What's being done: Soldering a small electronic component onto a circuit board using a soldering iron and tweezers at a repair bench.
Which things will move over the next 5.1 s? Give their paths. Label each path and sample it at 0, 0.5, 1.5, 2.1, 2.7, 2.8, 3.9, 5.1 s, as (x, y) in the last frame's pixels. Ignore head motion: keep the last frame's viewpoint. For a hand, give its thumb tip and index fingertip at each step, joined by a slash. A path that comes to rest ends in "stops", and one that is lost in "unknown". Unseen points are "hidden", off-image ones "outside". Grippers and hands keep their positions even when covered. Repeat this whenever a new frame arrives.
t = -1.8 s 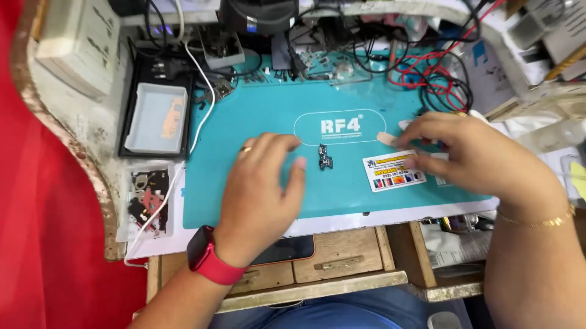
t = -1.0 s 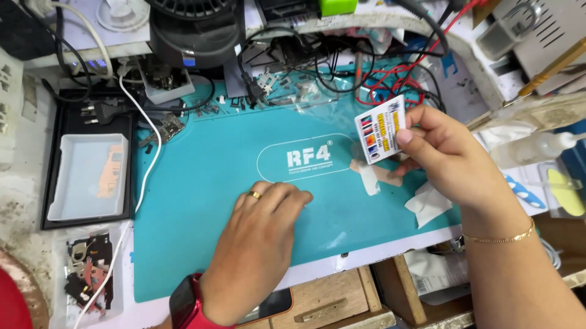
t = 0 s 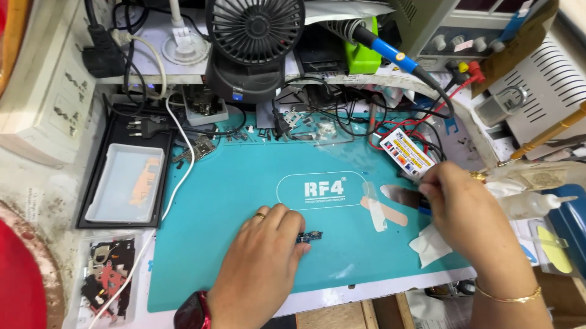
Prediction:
small dark circuit board: (309, 237) (310, 237) (311, 236) (311, 242) (307, 243) (305, 242) (307, 241) (298, 248)
curved metal tweezers: hidden (355, 224) (338, 233) (366, 201) (336, 236) (334, 238) (335, 239) (387, 190)
left hand: (305, 248)/(296, 243) (300, 249)/(301, 238) (302, 244)/(298, 243) (275, 236)/(290, 247) (300, 249)/(298, 240) (301, 250)/(300, 237) (301, 249)/(300, 241) (294, 225)/(283, 238)
right hand: (428, 187)/(430, 189) (355, 235)/(347, 223) (353, 235)/(341, 231) (370, 207)/(360, 196) (351, 237)/(337, 231) (349, 237)/(335, 233) (348, 239)/(333, 236) (455, 51)/(424, 52)

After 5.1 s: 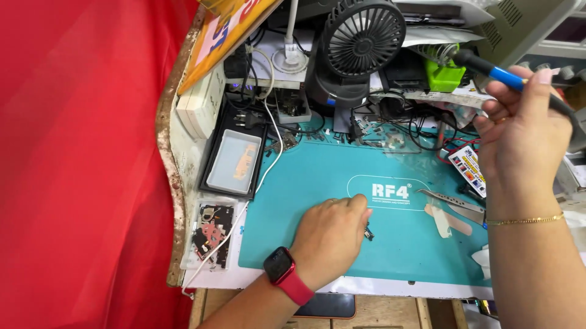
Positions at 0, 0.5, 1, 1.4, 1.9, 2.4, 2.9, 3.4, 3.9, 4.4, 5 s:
small dark circuit board: (368, 233) (367, 227) (369, 224) (371, 223) (372, 223) (372, 222) (372, 223) (382, 214) (401, 214) (431, 213) (431, 213)
curved metal tweezers: (452, 200) (452, 200) (452, 200) (452, 200) (452, 200) (452, 200) (452, 200) (453, 200) (453, 200) (322, 165) (347, 201)
blue-handled soldering iron: (494, 72) (500, 176) (457, 231) (454, 227) (450, 229) (450, 229) (449, 228) (496, 198) (525, 179) (517, 181) (502, 196)
left hand: (367, 212)/(356, 222) (356, 216)/(357, 225) (364, 219)/(363, 218) (363, 218)/(363, 221) (369, 216)/(365, 226) (369, 215)/(366, 224) (368, 215)/(369, 221) (358, 209)/(378, 212) (419, 193)/(434, 192) (291, 156)/(288, 159) (382, 227)/(397, 203)
right hand: (545, 72)/(511, 73) (550, 176)/(510, 166) (477, 228)/(465, 230) (463, 222)/(461, 227) (462, 225)/(463, 230) (461, 224)/(461, 230) (461, 224)/(463, 229) (530, 198)/(520, 203) (559, 193)/(549, 186) (548, 190)/(536, 187) (535, 198)/(514, 193)

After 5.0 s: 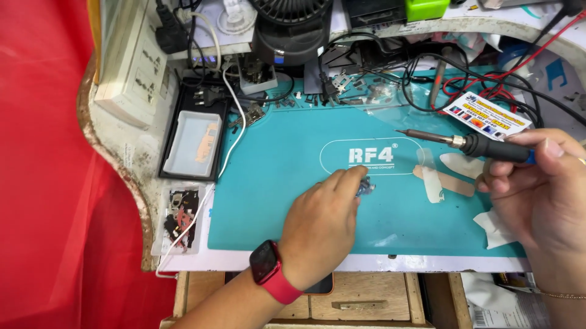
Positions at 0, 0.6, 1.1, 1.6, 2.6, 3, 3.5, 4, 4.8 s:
small dark circuit board: (365, 186) (361, 185) (355, 174) (350, 169) (350, 170) (350, 170) stops
curved metal tweezers: (295, 176) (334, 196) stops
blue-handled soldering iron: (494, 149) (469, 197) (455, 195) (438, 196) stops
left hand: (347, 200)/(364, 172) (325, 203)/(324, 198) (313, 197)/(324, 198) (308, 197)/(324, 193) stops
right hand: (545, 147)/(519, 143) (457, 191)/(462, 195) (446, 194)/(453, 194) (445, 197)/(447, 191) (447, 198)/(448, 190) stops

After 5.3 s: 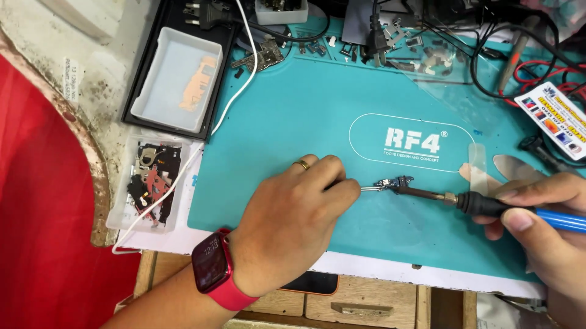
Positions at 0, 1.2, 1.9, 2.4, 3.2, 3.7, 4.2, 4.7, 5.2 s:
blue-handled soldering iron: (494, 208) (499, 207) (502, 206) (503, 205) (502, 205) (506, 205) (502, 206) stops

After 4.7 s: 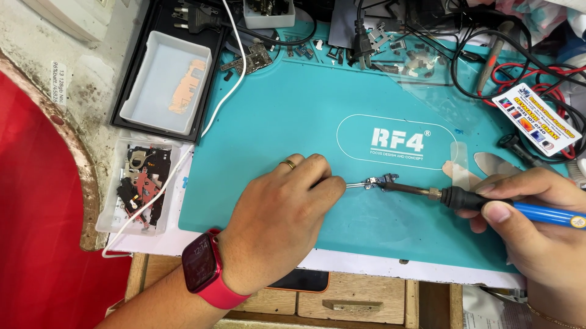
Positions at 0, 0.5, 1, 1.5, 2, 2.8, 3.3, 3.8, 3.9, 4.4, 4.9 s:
curved metal tweezers: (353, 185) (353, 185) (353, 185) (356, 186) (356, 186) (310, 185) stops
blue-handled soldering iron: (482, 201) (480, 202) (479, 202) (481, 203) (484, 202) (495, 177) (485, 172) (493, 180) (499, 183) (504, 186) (505, 186)
left hand: (307, 186)/(323, 201) (305, 184)/(321, 201) (303, 186)/(320, 201) (309, 185)/(329, 200) (305, 184)/(326, 199) (332, 231)/(366, 206) unknown
right hand: (486, 206)/(489, 197) (489, 207)/(490, 198) (487, 207)/(489, 198) (488, 204)/(492, 197) (498, 203)/(500, 196) (519, 179)/(502, 179) (508, 171)/(493, 169) (513, 176)/(508, 171) (517, 178)/(515, 176) (523, 182)/(521, 181) (524, 183)/(521, 181)

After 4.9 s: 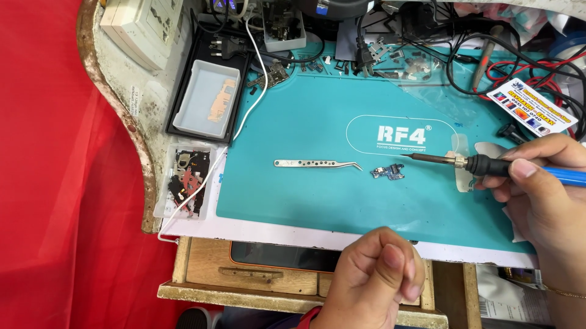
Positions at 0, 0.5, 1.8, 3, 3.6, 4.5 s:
curved metal tweezers: (318, 164) (318, 164) (364, 169) (359, 172) (359, 172) (351, 177)
blue-handled soldering iron: (500, 167) (513, 151) (497, 176) outside hidden hidden
left hand: (395, 247)/(404, 271) (320, 155)/(297, 188) (321, 165)/(334, 180) (345, 174)/(344, 177) (335, 164)/(333, 174) (317, 157)/(312, 164)
right hand: (516, 163)/(515, 162) (543, 155)/(520, 142) (521, 172)/(504, 166) outside outside outside

